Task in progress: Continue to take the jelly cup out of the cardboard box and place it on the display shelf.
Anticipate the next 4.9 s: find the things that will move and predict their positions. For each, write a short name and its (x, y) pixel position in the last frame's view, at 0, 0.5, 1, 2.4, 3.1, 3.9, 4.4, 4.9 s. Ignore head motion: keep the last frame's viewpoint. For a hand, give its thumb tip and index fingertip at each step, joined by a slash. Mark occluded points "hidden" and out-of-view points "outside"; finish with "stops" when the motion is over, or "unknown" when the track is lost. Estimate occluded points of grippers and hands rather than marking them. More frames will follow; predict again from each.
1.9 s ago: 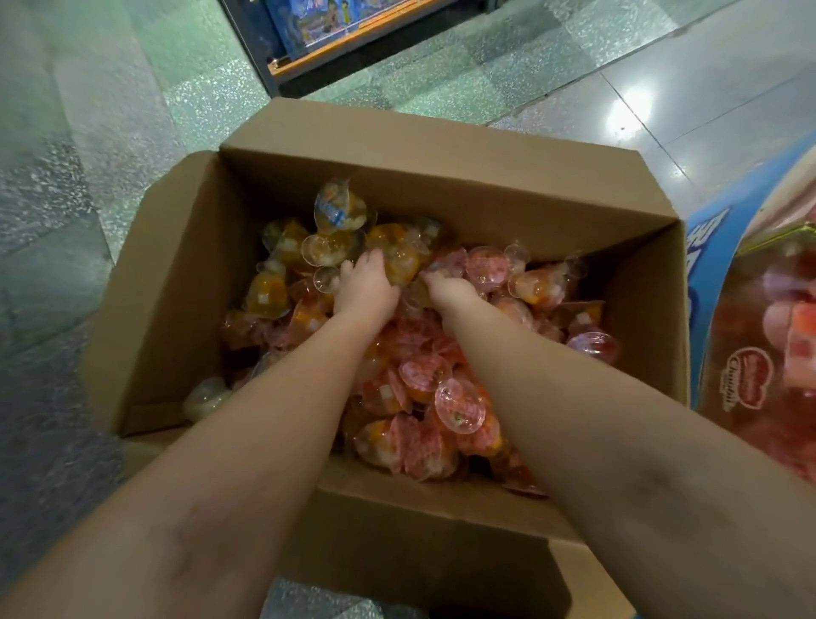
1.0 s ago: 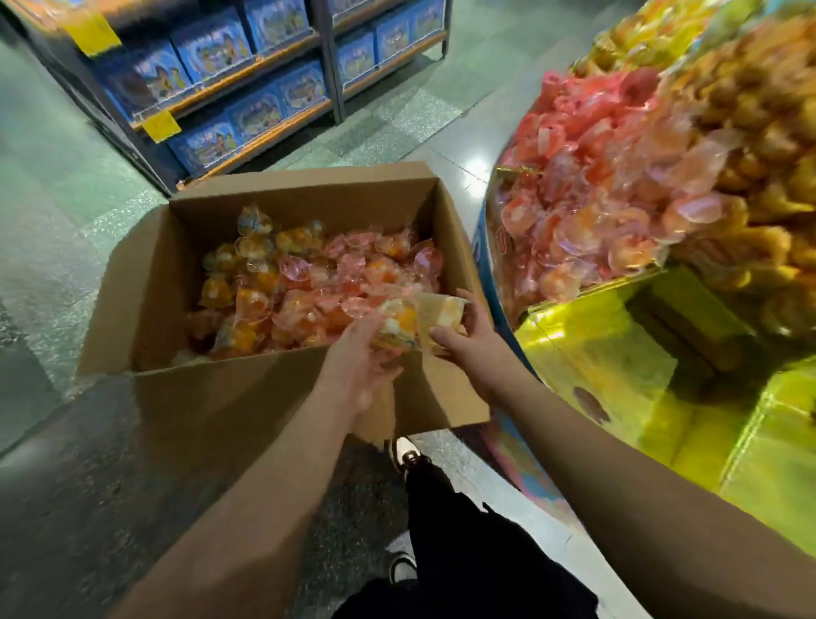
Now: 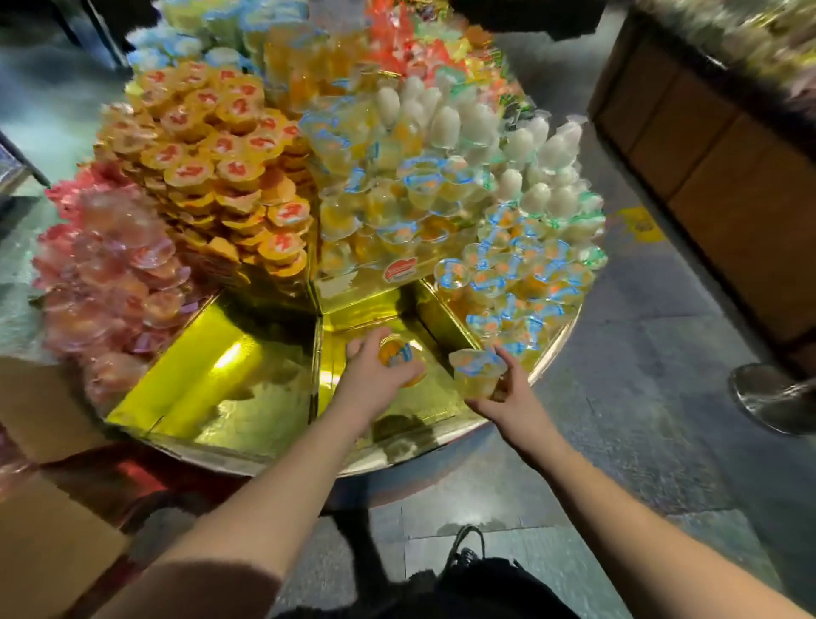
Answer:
blue-lidded orange jelly cup: (402, 356) (504, 307) (503, 308) (497, 311) stops
blue-lidded fruit jelly cup: (477, 371) (564, 299) (527, 292) (521, 294) stops
left hand: (421, 360)/(393, 328) (525, 313)/(489, 293) (520, 312)/(490, 295) (479, 289)/(468, 286) outside outside outside outside
right hand: (467, 406)/(489, 352) (552, 321)/(574, 289) (520, 308)/(542, 280) (550, 277)/(550, 261) (78, 430)/(89, 415) outside outside outside

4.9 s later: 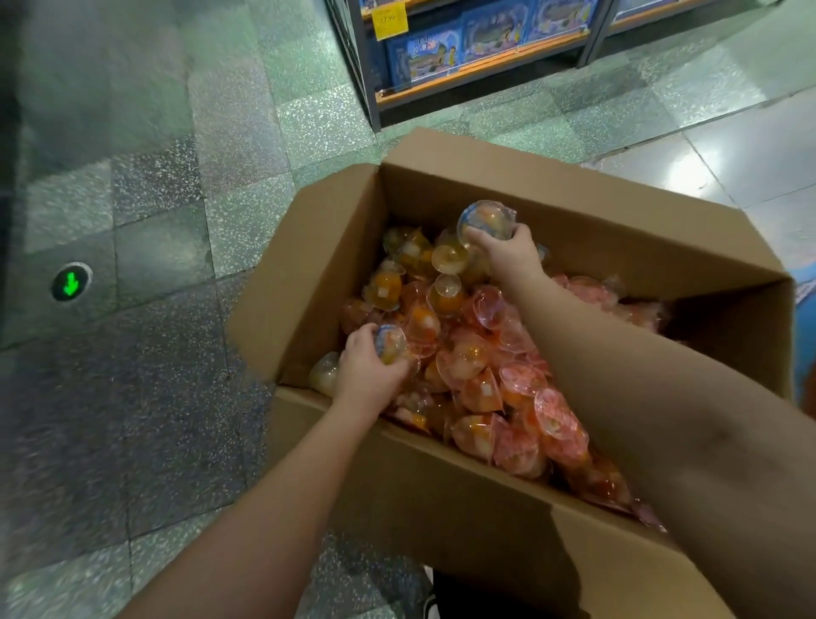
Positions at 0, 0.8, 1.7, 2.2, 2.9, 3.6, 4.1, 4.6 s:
blue-lidded orange jelly cup: (388, 343) outside hidden hidden hidden hidden hidden hidden
blue-lidded orange jelly cup: (487, 222) outside hidden hidden hidden hidden hidden hidden
left hand: (406, 357)/(373, 323) outside unknown
right hand: (467, 226)/(500, 225) outside unknown

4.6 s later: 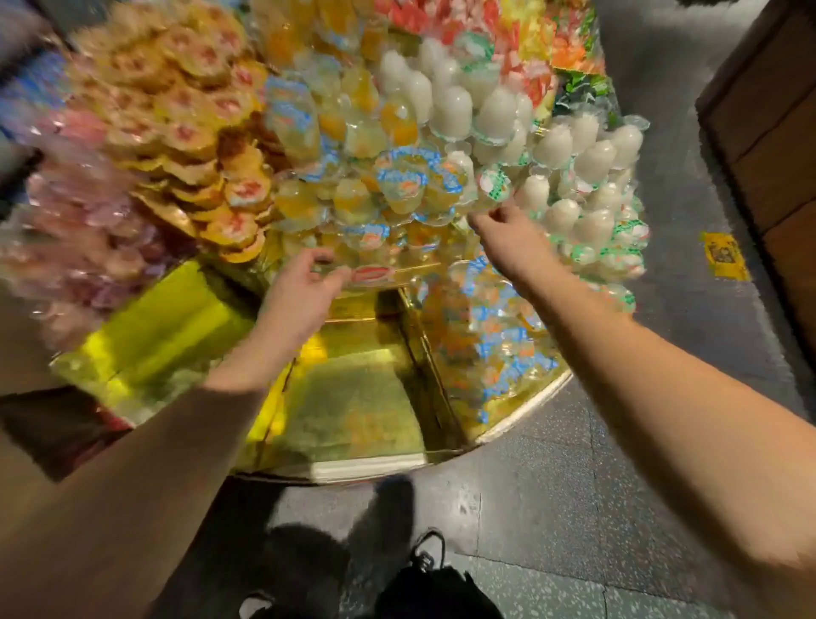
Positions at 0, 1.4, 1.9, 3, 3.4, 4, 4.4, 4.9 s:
blue-lidded fruit jelly cup: hidden outside outside outside outside outside (352, 435) (508, 382)
blue-lidded fruit jelly cup: hidden hidden hidden outside outside (56, 478) (437, 422) (563, 367)
left hand: (349, 268)/(341, 257) outside outside outside outside outside (374, 477)/(359, 409) (522, 404)/(484, 373)
right hand: (472, 209)/(475, 226) outside outside outside outside outside/(78, 456) (413, 450)/(448, 413) (547, 382)/(577, 369)

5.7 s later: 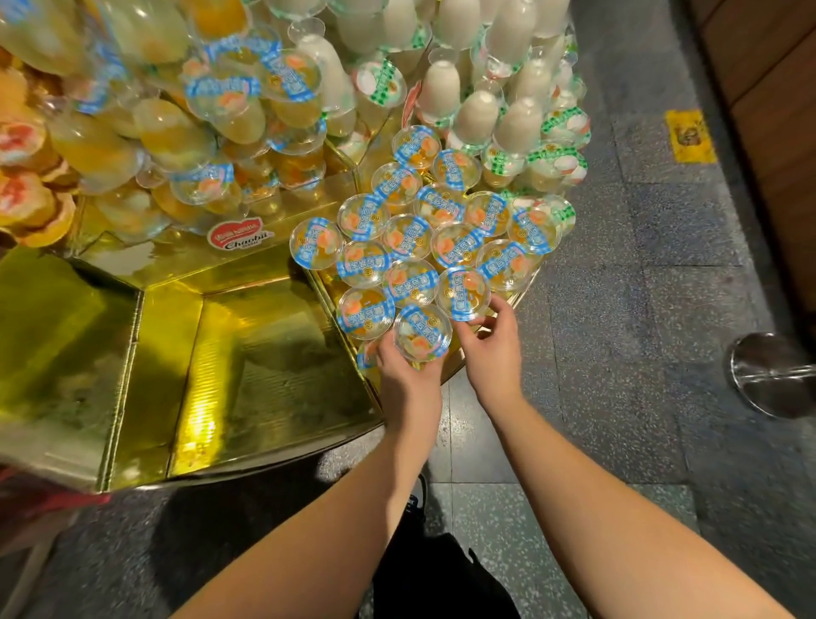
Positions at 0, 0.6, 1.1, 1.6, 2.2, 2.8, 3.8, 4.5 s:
left hand: (443, 348)/(400, 325) (452, 349)/(403, 328) (408, 343)/(408, 353) (404, 340)/(405, 353) (389, 346)/(385, 357) outside outside outside
right hand: (450, 318)/(478, 295) (462, 318)/(475, 309) (445, 313)/(455, 345) (443, 313)/(448, 345) (473, 311)/(484, 334) outside outside outside

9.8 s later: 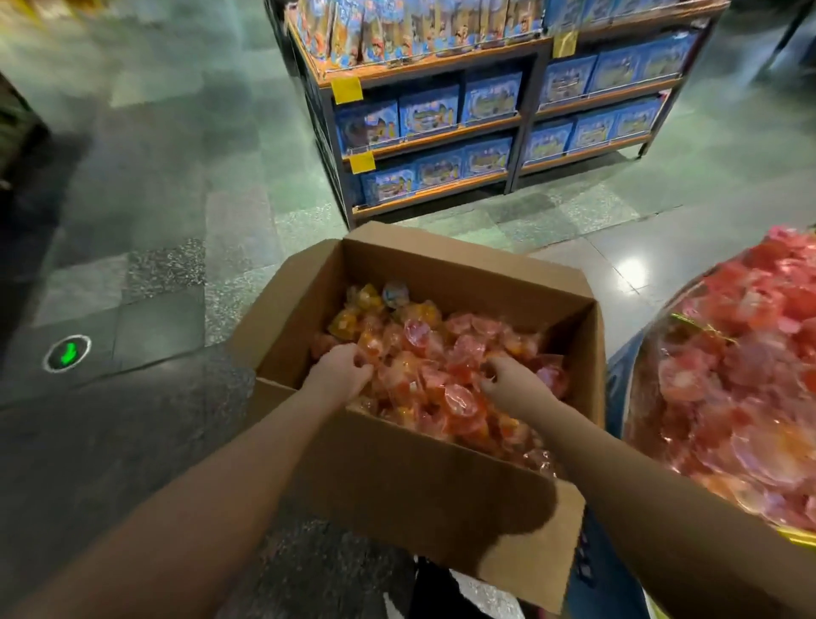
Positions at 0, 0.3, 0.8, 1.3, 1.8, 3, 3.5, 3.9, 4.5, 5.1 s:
blue-lidded orange jelly cup: (395, 295) (395, 295) (397, 292) (398, 290) (386, 322) (471, 464) outside hidden hidden outside
blue-lidded orange jelly cup: (423, 314) (423, 314) (414, 311) (438, 314) (451, 340) (563, 474) outside hidden hidden outside
left hand: (373, 365)/(370, 362) (374, 312)/(373, 311) (391, 302)/(405, 284) (392, 295)/(397, 287) (389, 323)/(369, 316) (478, 501)/(462, 442) outside unknown
right hand: (479, 381)/(483, 362) (452, 317)/(450, 305) (428, 319)/(415, 298) (437, 322)/(446, 301) (439, 349)/(455, 336) (585, 489)/(534, 460) outside unknown

